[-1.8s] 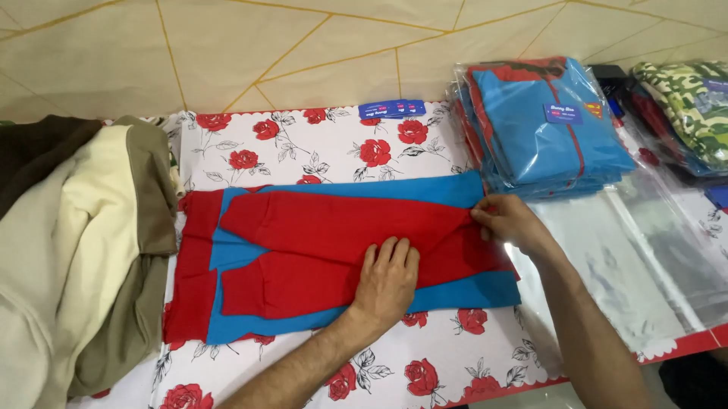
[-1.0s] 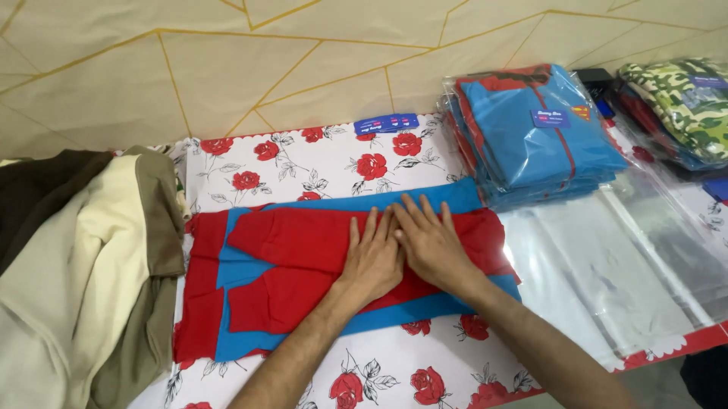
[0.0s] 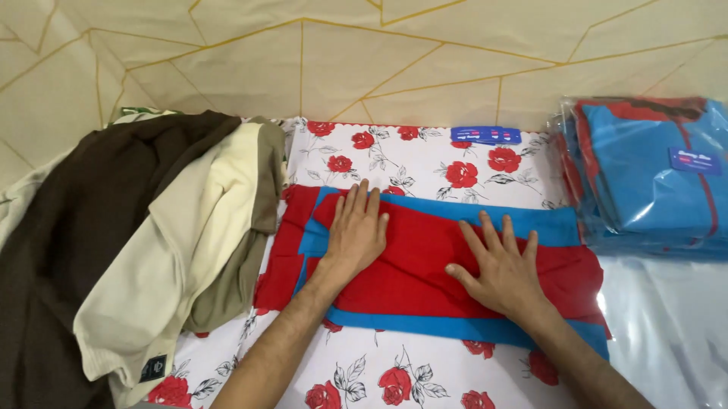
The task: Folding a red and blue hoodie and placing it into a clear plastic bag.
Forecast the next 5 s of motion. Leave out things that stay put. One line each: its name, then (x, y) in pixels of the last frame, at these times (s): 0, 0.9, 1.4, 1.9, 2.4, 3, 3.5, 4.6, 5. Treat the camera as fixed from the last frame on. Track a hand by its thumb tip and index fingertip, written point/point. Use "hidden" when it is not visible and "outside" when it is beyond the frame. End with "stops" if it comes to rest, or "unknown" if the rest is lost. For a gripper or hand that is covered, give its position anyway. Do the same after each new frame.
red and blue hoodie: (427, 267) (426, 267) (443, 270) (443, 265) (472, 271) (451, 272) (440, 263) (468, 273) (466, 275)
left hand: (385, 217)/(377, 190) (331, 219)/(313, 196) (300, 225)/(283, 228) (306, 207)/(308, 210) (323, 185)/(351, 199) (335, 204)/(340, 176) (400, 235)/(404, 194) (501, 290)/(499, 245) (495, 297)/(498, 252)
right hand: (446, 266)/(461, 226) (439, 249)/(447, 217) (349, 251)/(356, 220) (346, 247)/(350, 220) (319, 225)/(359, 184) (361, 227)/(373, 185) (438, 230)/(446, 190) (539, 266)/(534, 230) (568, 247)/(577, 219)

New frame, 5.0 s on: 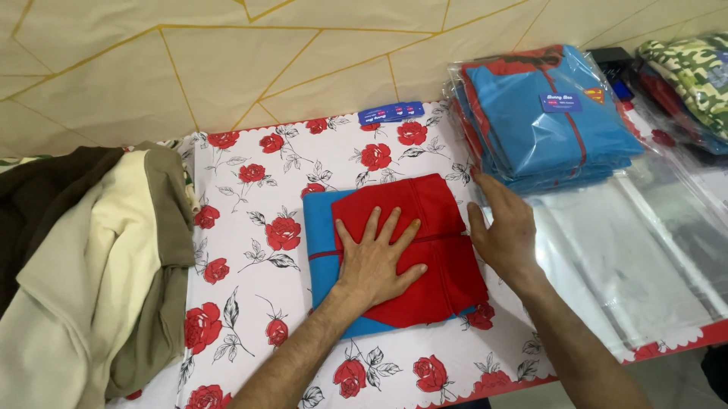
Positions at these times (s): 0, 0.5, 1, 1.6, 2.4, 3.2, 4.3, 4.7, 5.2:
red and blue hoodie: (394, 252) (386, 256) (389, 258) (392, 258) (379, 266) (383, 258) (382, 265) stops
left hand: (423, 266)/(418, 223) (405, 285)/(392, 238) (386, 277)/(383, 235) (381, 238)/(384, 193) (370, 236)/(360, 205) (372, 211)/(368, 185) (381, 278)/(356, 243) (389, 305)/(363, 265) (337, 296)/(304, 268)
right hand: (474, 203)/(474, 176) (386, 249)/(381, 211) (383, 257)/(388, 220) (372, 301)/(390, 249) (372, 230)/(372, 205) (369, 201)/(377, 182) (382, 266)/(387, 228) (395, 300)/(396, 253) (400, 299)/(404, 254)

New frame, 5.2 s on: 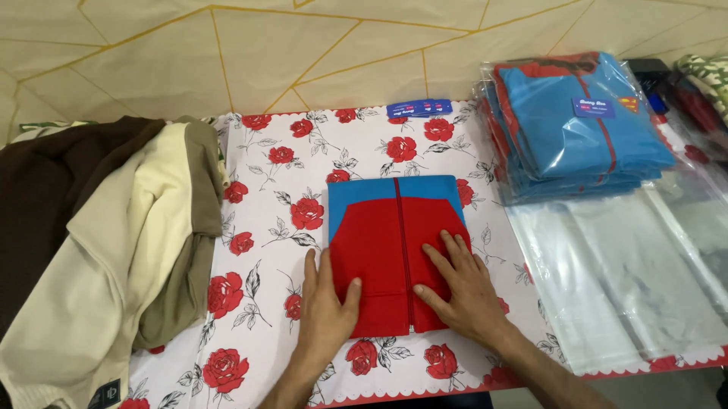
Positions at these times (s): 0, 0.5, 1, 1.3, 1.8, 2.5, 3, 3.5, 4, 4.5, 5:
red and blue hoodie: (402, 254) (409, 259) (415, 242) (413, 239) (394, 227) (417, 208) (408, 218) stops
left hand: (356, 278)/(326, 248) (371, 267)/(366, 241) (357, 252)/(371, 242) (372, 219)/(393, 213) (365, 185)/(402, 171) (365, 190)/(339, 172) (357, 224)/(342, 203) (366, 262)/(353, 237) (368, 274)/(365, 267) (375, 272)/(370, 254) (375, 281)/(362, 256)
right hand: (417, 288)/(425, 244) (379, 294)/(386, 255) (381, 214)/(379, 210) (384, 213)/(380, 217) (382, 190)/(367, 173) (473, 166)/(470, 149) (452, 207)/(473, 185) (480, 226)/(477, 203) (470, 275)/(474, 240) (491, 254)/(481, 246) (461, 266)/(455, 251)

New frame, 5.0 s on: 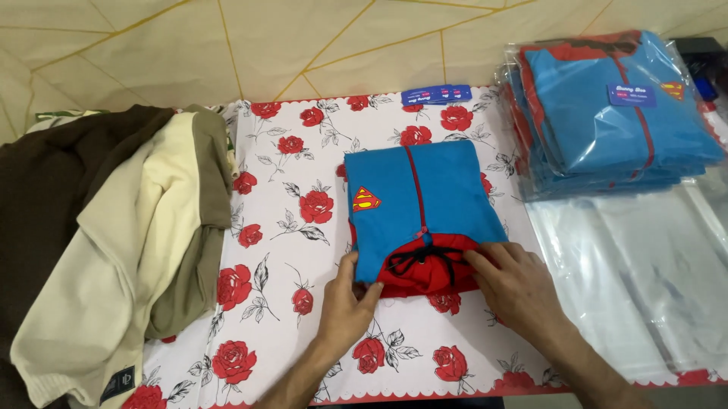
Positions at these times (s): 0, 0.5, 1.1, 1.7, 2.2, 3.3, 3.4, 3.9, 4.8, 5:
left hand: (382, 283)/(369, 257) (374, 278)/(379, 267) (366, 260)/(360, 286) (369, 266)/(348, 279) (369, 248)/(366, 258) (366, 269)/(344, 220) (366, 270)/(365, 248) (397, 291)/(385, 270) (389, 287)/(386, 278) (371, 285)/(382, 282)
right hand: (472, 270)/(467, 253) (491, 266)/(479, 257) (515, 254)/(509, 241) (510, 244)/(509, 226) (492, 260)/(501, 235) (475, 294)/(473, 264) (495, 286)/(477, 275) (413, 309)/(423, 289) (417, 287)/(416, 278) (423, 286)/(422, 284)

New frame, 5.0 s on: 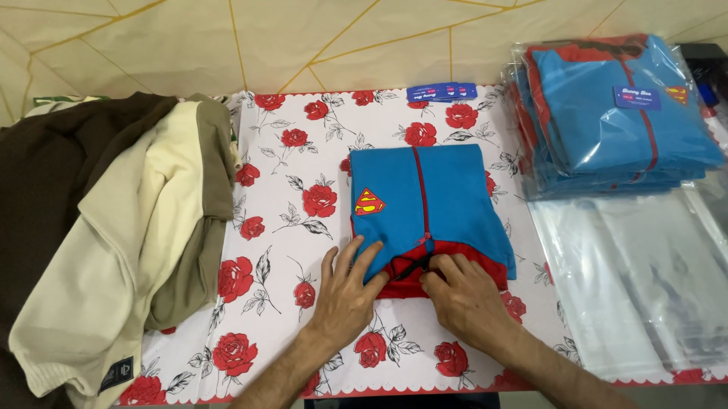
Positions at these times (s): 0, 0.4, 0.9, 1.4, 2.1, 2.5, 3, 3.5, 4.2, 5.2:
red and blue hoodie: (428, 222) (427, 225) (425, 221) (426, 222) (428, 223) (428, 226) (428, 257) (434, 261) (430, 263) (446, 303)
left hand: (373, 279)/(384, 276) (415, 249)/(420, 222) (418, 253)/(418, 216) (414, 191)/(409, 163) (424, 221)/(414, 187) (429, 236)/(414, 196) (434, 270)/(415, 228) (452, 235)/(436, 194) (448, 237)/(435, 201) (510, 266)/(505, 244)
right hand: (426, 282)/(425, 279) (451, 233)/(447, 207) (422, 250)/(421, 210) (420, 191)/(425, 164) (430, 217)/(437, 185) (429, 228)/(435, 192) (433, 264)/(440, 220) (451, 200)/(454, 176) (510, 221)/(523, 194) (570, 240)/(568, 237)

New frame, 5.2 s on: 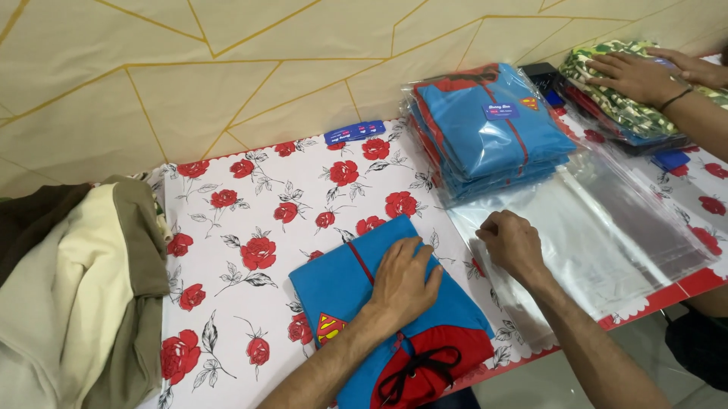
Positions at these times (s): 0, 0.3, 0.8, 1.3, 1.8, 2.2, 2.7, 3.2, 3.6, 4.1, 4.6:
clear plastic bag: (546, 256) (547, 256) (544, 260) (501, 276) (397, 274) (351, 259) (361, 266) (354, 262) (356, 266) (356, 269) (364, 209)
left hand: (439, 268)/(431, 250) (449, 256)/(445, 245) (457, 234)/(462, 223) (419, 237)/(427, 228) (321, 232)/(334, 219) (256, 224)/(282, 215) (453, 274)/(442, 241) (408, 273)/(409, 254) (404, 284)/(406, 257) (408, 283)/(402, 251) (381, 252)/(343, 222)
right hand: (485, 233)/(484, 231) (489, 228)/(487, 230) (475, 241)/(473, 244) (432, 248)/(426, 244) (396, 297)/(388, 259) (400, 300)/(391, 264) (457, 250)/(475, 245) (444, 242)/(456, 243) (445, 238)/(454, 213) (436, 224)/(454, 193) (395, 178)/(416, 110)

